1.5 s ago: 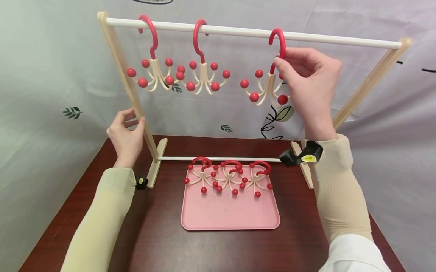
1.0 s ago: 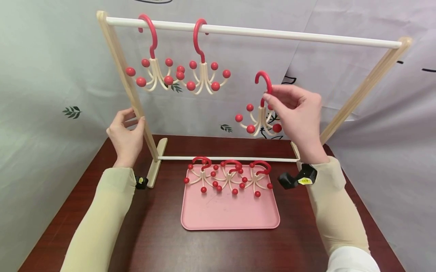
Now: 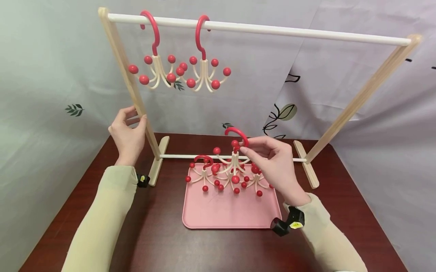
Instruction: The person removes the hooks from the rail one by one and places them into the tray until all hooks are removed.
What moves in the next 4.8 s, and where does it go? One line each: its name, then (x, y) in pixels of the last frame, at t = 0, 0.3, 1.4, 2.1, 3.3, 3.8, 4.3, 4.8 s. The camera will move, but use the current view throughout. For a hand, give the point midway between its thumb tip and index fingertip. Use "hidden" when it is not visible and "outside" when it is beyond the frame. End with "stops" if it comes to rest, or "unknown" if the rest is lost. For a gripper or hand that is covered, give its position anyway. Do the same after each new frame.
red and cream multi-prong hook: (235, 156) (224, 172) (204, 202) stops
right hand: (241, 147) (229, 165) (203, 195) (201, 196) (220, 170) (230, 139) (230, 100) unknown

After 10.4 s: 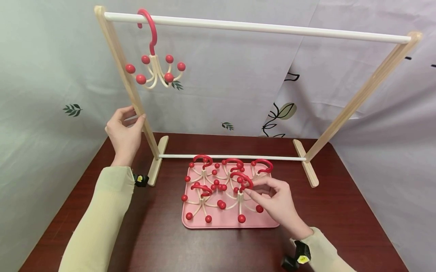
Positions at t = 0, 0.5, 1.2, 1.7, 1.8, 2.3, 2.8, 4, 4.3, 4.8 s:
red and cream multi-prong hook: (240, 196) (237, 202) (232, 205) stops
right hand: (246, 190) (241, 197) (234, 200) (235, 201) (235, 201) (240, 192) (245, 168) (218, 82) (197, 56) unknown

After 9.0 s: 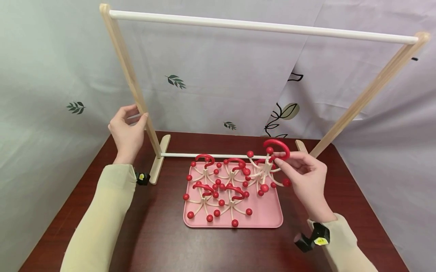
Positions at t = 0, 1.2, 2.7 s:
red and cream multi-prong hook: (268, 165) (262, 201) (263, 205)
right hand: (277, 159) (270, 198) (271, 201)

